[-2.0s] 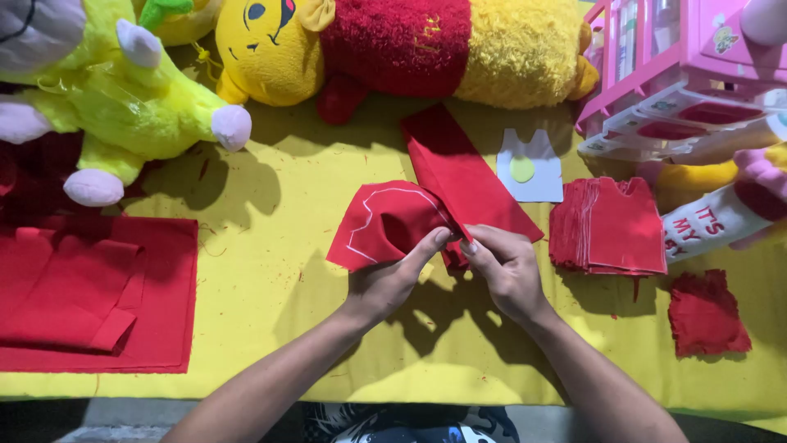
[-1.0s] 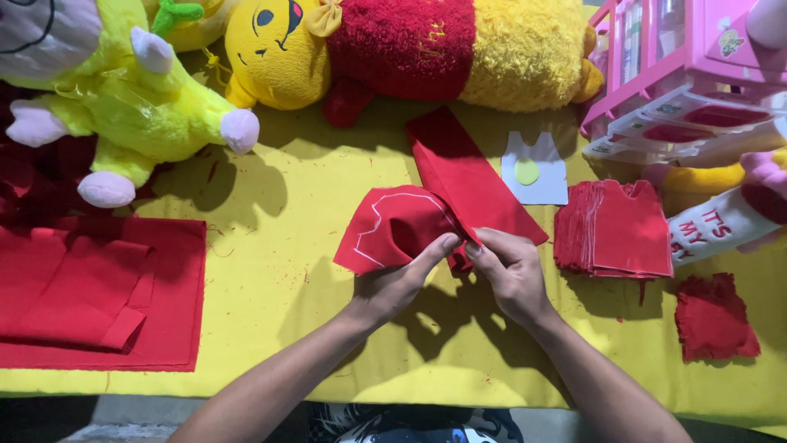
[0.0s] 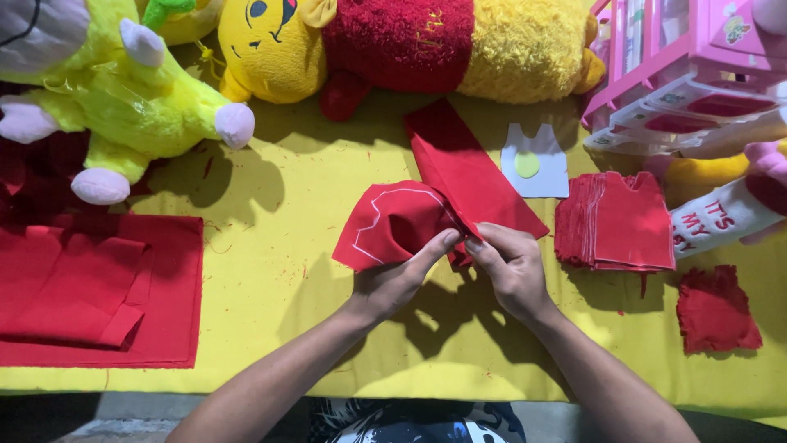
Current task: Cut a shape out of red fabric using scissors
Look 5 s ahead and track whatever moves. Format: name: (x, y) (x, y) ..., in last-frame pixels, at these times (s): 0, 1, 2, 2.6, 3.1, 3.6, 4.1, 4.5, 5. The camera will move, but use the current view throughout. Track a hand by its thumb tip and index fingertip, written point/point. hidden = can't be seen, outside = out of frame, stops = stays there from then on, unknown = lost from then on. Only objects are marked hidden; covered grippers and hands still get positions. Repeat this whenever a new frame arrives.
left hand: (468, 230)/(443, 214) (461, 225)/(427, 215) (460, 227)/(435, 216) (449, 222)/(443, 223) (449, 231)/(446, 233) (455, 233)/(454, 233) (465, 238)/(469, 209) stops
right hand: (466, 238)/(454, 245) (461, 240)/(450, 243) (462, 234)/(466, 262) (458, 236)/(468, 270) (460, 238)/(474, 273) (465, 240)/(476, 273) (468, 242)/(474, 268) stops

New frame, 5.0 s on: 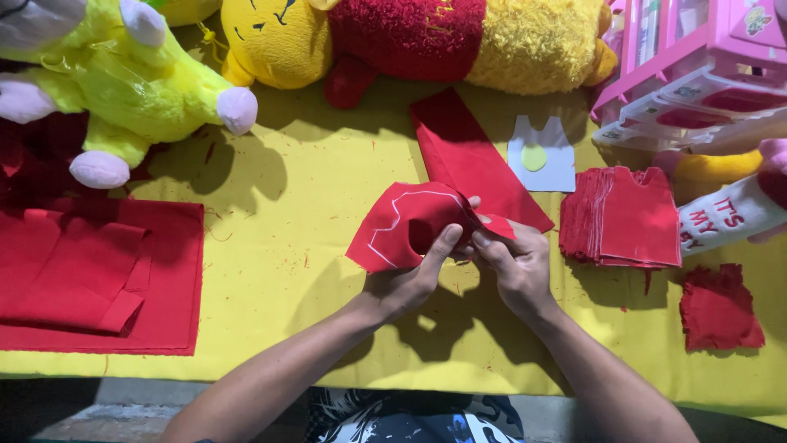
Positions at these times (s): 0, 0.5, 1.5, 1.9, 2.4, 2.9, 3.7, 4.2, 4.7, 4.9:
red fabric piece with white outline: (413, 225) (416, 227) (443, 240) (450, 276) (440, 273) (438, 273) (443, 270) (444, 270) (446, 277) (446, 277)
small black scissors: (482, 234) (486, 234) (508, 238) (512, 241) (501, 250) (495, 257) (495, 247) stops
left hand: (464, 227)/(472, 195) (465, 226)/(480, 214) (397, 221)/(444, 166) (454, 261)/(460, 219) (455, 258)/(465, 243) (451, 254)/(465, 242) (450, 249)/(468, 233) (450, 248)/(467, 232) (457, 258)/(472, 242) (456, 260)/(473, 243)
right hand: (474, 232)/(479, 257) (476, 231)/(482, 255) (498, 260)/(499, 252) (478, 261)/(475, 256) (473, 259)/(471, 261) (484, 260)/(466, 247) (487, 254)/(476, 236) (488, 251)/(478, 237) (485, 253)/(472, 244) (483, 254)/(473, 249)

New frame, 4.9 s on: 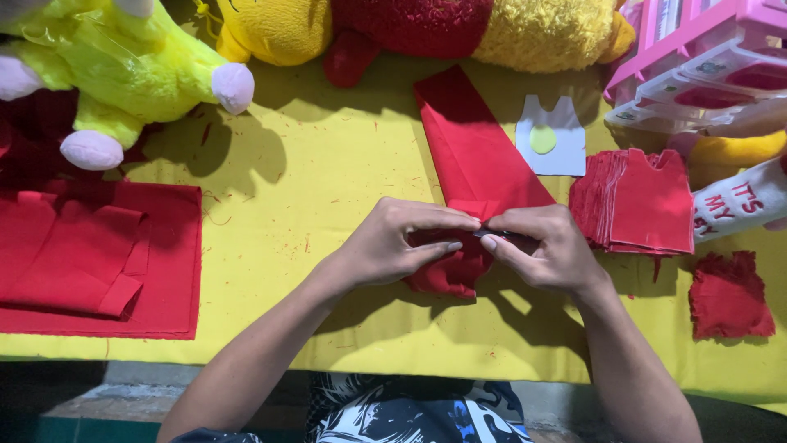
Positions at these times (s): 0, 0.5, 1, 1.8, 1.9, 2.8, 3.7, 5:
red fabric piece with white outline: (450, 262) (453, 263) (453, 263) (454, 268) (454, 268) (454, 271) (447, 280) (454, 201)
small black scissors: (499, 234) (498, 234) (496, 233) (500, 237) (499, 238) (499, 241) (505, 244) (516, 218)
left hand: (461, 245)/(479, 227) (462, 245)/(478, 229) (462, 245)/(480, 228) (464, 248)/(484, 231) (464, 249)/(484, 232) (465, 254)/(486, 235) (463, 266)/(485, 197) (462, 232)/(455, 210)
right hand: (488, 239)/(478, 234) (486, 237)/(478, 238) (483, 236)/(477, 238) (481, 239)/(487, 250) (479, 240)/(484, 250) (476, 243)/(482, 255) (464, 241)/(465, 240) (481, 215)/(489, 214)

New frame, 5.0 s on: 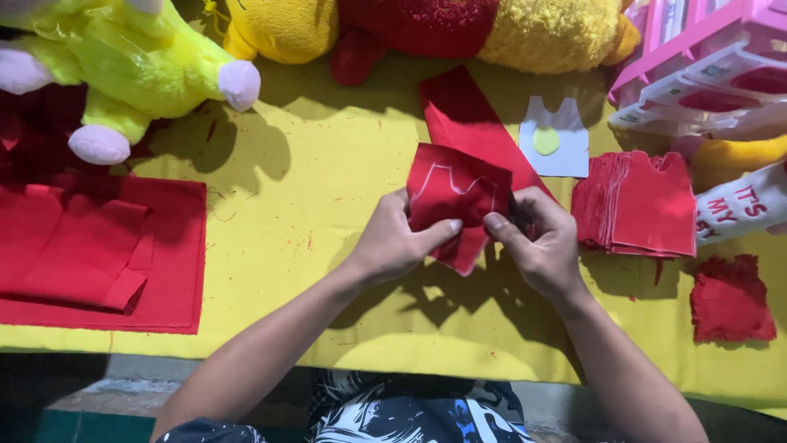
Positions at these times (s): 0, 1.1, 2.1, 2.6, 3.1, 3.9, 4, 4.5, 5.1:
red fabric piece with white outline: (457, 201) (428, 181) (428, 188) stops
small black scissors: (519, 218) (497, 227) (486, 215) (483, 211) stops
left hand: (464, 231)/(458, 209) (453, 199)/(443, 198) (464, 200)/(448, 191) (475, 199)/(451, 199) (470, 200)/(448, 195) (467, 202)/(447, 196) (469, 201)/(448, 193) (466, 201)/(448, 198) (458, 208)/(441, 205)
right hand: (484, 215)/(492, 213) (486, 230)/(470, 203) (481, 221)/(468, 200) (480, 215)/(467, 195) (485, 213)/(472, 196) stops

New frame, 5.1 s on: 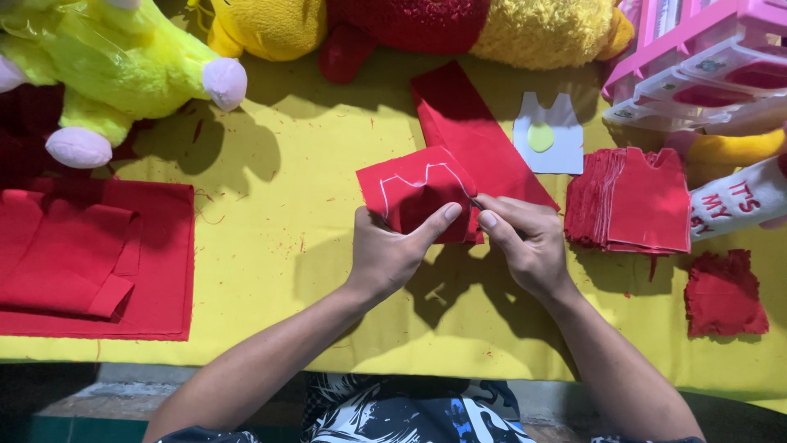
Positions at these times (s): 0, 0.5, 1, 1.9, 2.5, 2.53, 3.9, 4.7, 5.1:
red fabric piece with white outline: (419, 193) (419, 196) (421, 193) (423, 194) (426, 196) (426, 196) (428, 199) (424, 195) (436, 203)
left hand: (452, 209)/(435, 206) (455, 212)/(434, 210) (454, 219)/(437, 199) (456, 217)/(439, 199) (459, 221)/(440, 200) (461, 222)/(441, 200) (469, 225)/(450, 201) (464, 222)/(444, 201) (479, 225)/(459, 217)
right hand: (484, 213)/(468, 195) (486, 214)/(470, 196) (485, 215)/(470, 195) (486, 217)/(470, 195) (489, 217)/(473, 198) (489, 217)/(474, 198) (488, 216)/(471, 207) (491, 218)/(470, 203) (493, 215)/(478, 240)

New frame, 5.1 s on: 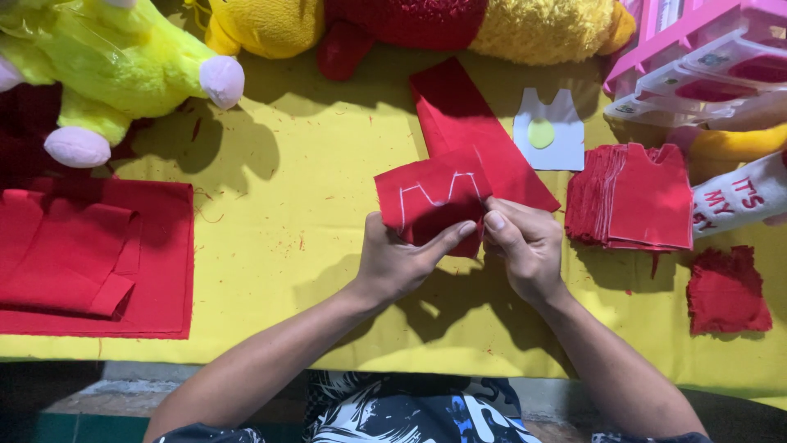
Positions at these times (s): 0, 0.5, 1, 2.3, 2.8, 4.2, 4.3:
red fabric piece with white outline: (434, 201) (439, 202) (443, 212) stops
left hand: (478, 222)/(457, 214) (459, 227)/(450, 235) (457, 212)/(452, 192) (458, 214)/(444, 208) (457, 217)/(447, 209) (462, 222)/(454, 209) (462, 222)/(453, 210)
right hand: (492, 212)/(477, 237) (497, 210)/(488, 242) (489, 216)/(471, 210) (489, 215)/(471, 213) (490, 216)/(472, 208) (491, 216)/(477, 221) (491, 215)/(477, 220)

